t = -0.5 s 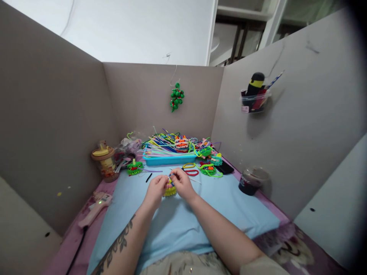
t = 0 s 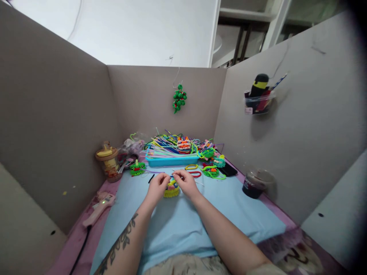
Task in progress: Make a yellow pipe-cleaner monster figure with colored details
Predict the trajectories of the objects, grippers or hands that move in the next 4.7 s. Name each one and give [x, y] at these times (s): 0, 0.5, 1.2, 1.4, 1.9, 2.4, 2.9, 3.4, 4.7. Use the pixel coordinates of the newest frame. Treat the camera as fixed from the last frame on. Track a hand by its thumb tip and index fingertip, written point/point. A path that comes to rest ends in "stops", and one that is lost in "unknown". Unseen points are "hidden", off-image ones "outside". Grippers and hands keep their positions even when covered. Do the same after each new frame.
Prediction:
left hand: [170, 177]/[170, 181] [167, 177]/[170, 176] [171, 176]/[171, 177] [172, 179]/[172, 179] [178, 182]/[177, 188] [179, 183]/[177, 189] [175, 181]/[177, 182] [178, 181]/[176, 185] [180, 185]/[179, 188]

